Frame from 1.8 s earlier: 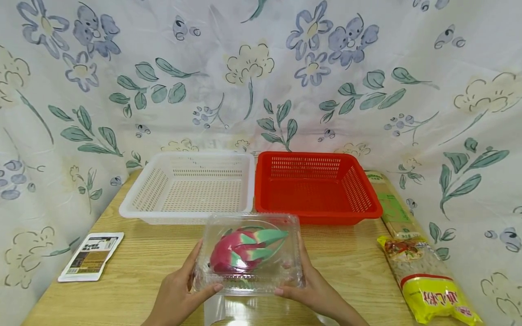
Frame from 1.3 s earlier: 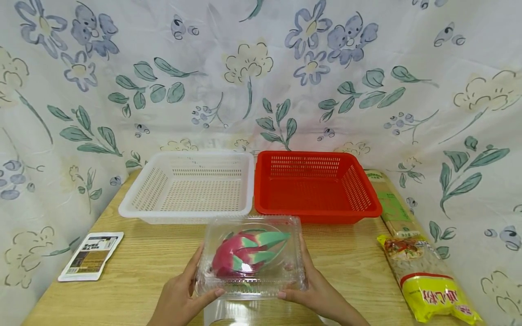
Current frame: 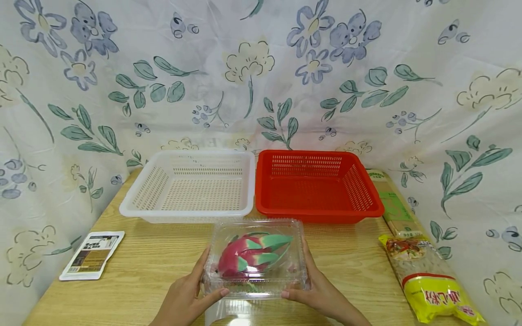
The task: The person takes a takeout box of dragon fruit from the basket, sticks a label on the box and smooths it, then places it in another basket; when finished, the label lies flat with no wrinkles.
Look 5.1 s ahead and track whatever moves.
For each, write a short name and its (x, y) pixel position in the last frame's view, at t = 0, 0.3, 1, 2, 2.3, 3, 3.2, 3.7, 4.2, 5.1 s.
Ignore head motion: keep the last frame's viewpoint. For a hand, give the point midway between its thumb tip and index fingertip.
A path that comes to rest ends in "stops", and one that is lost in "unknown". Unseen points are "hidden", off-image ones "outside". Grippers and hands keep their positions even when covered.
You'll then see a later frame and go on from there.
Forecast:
clear plastic box of dragon fruit: (256, 257) (258, 257) (259, 259) (261, 261) (262, 261) (265, 262) stops
dragon fruit label sticker: hidden hidden hidden hidden (211, 272) (211, 272) (211, 272) (212, 271) (209, 272) (218, 256)
white backing paper strip: hidden hidden hidden hidden (211, 293) (211, 293) (211, 293) (209, 291) (204, 285) (209, 273)
left hand: (213, 268) (215, 267) (216, 268) (215, 273) (207, 281) (211, 282) (208, 284) (207, 283) (200, 281) (207, 266)
right hand: (288, 260) (288, 260) (288, 260) (291, 264) (292, 265) (296, 264) (298, 265) (298, 265) (298, 266) (308, 263)

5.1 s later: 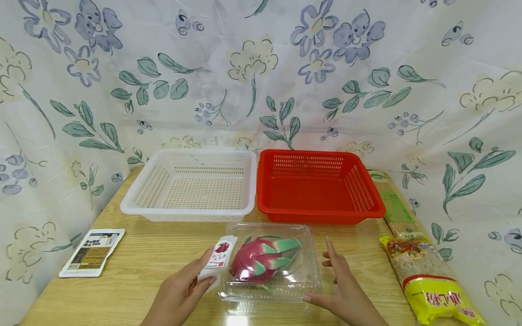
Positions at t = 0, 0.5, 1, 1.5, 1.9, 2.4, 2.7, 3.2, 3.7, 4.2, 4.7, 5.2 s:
dragon fruit label sticker: (219, 254) (232, 257) (238, 265) (245, 270) (252, 277) (256, 283) (256, 284) (254, 283) (264, 276) (265, 278) (266, 283) (262, 289)
white backing paper strip: (210, 271) (221, 273) (228, 282) (236, 289) (244, 297) (249, 305) (251, 306) (250, 308) (249, 304) (251, 307) (251, 313) (255, 315)
left hand: (208, 264) (219, 267) (227, 274) (232, 282) (241, 290) (248, 298) (251, 303) (248, 303) (246, 297) (247, 305) (246, 319) (251, 323)
right hand: (310, 262) (297, 262) (280, 272) (263, 287) (254, 299) (250, 300) (249, 300) (243, 306) (246, 305) stops

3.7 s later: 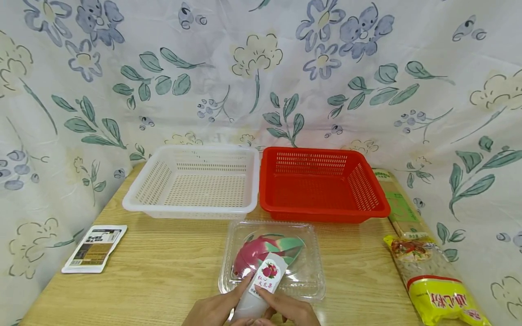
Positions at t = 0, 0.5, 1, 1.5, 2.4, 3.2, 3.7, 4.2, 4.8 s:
dragon fruit label sticker: (268, 276) (268, 278) (269, 283) (265, 289) (271, 284) (270, 285) (269, 287) (290, 259) (287, 245)
white backing paper strip: (252, 304) (253, 307) (254, 313) (258, 315) (255, 311) (253, 307) (243, 306) (223, 286) (198, 274)
left hand: (249, 296) (249, 304) (248, 318) (254, 323) (249, 317) (242, 309) (233, 312) (214, 302) (192, 276)
right hand: (248, 305) (249, 309) (252, 303) (251, 306) (258, 300) (270, 296) (274, 291) (291, 272) (285, 257)

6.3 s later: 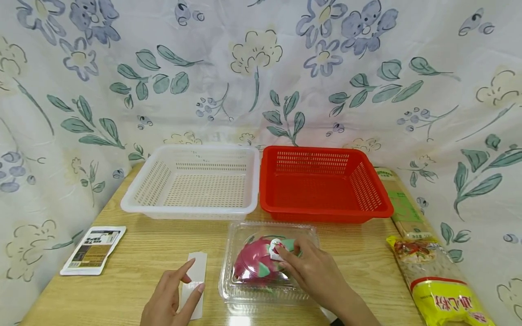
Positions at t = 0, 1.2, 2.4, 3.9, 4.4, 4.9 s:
left hand: (194, 274) (226, 284) stops
right hand: (272, 257) (272, 261) (268, 251) (286, 259) (282, 259) (302, 256)

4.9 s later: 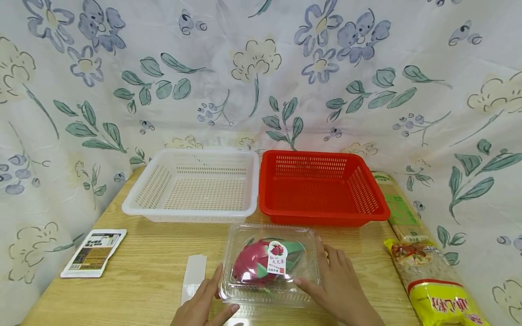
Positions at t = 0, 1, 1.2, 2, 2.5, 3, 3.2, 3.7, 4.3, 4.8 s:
clear plastic box of dragon fruit: (271, 264) (272, 264) (273, 265) (271, 267) (269, 267) (270, 267) (271, 267) (271, 264) (273, 258) (273, 253)
dragon fruit label sticker: (277, 259) (277, 260) (277, 259) (275, 262) (273, 261) (274, 261) (275, 259) (275, 257) (278, 250) (278, 244)
left hand: (227, 283) (230, 281) (231, 280) (228, 284) (227, 285) (227, 284) (227, 283) (227, 280) (229, 273) (227, 266)
right hand: (300, 257) (299, 269) (300, 269) (301, 270) (302, 270) (304, 272) (303, 271) (304, 269) (308, 262) (307, 257)

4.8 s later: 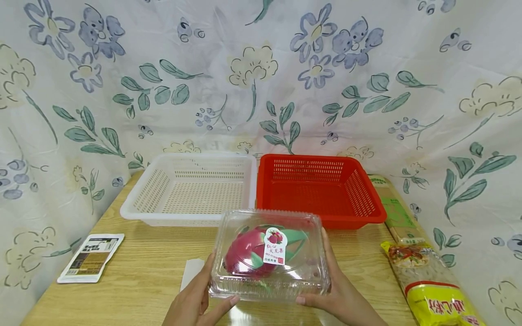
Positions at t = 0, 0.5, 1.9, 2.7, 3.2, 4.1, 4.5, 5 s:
clear plastic box of dragon fruit: (270, 255) (270, 248) (276, 233) (281, 222) (285, 216) (289, 206) (293, 202) (296, 197)
dragon fruit label sticker: (275, 246) (274, 239) (280, 226) (286, 214) (289, 208) (293, 198) (295, 194) (298, 189)
left hand: (225, 269) (222, 264) (229, 248) (235, 237) (238, 230) (244, 219) (247, 214) (252, 206)
right hand: (304, 259) (303, 252) (305, 239) (310, 227) (313, 219) (316, 209) (317, 204) (320, 199)

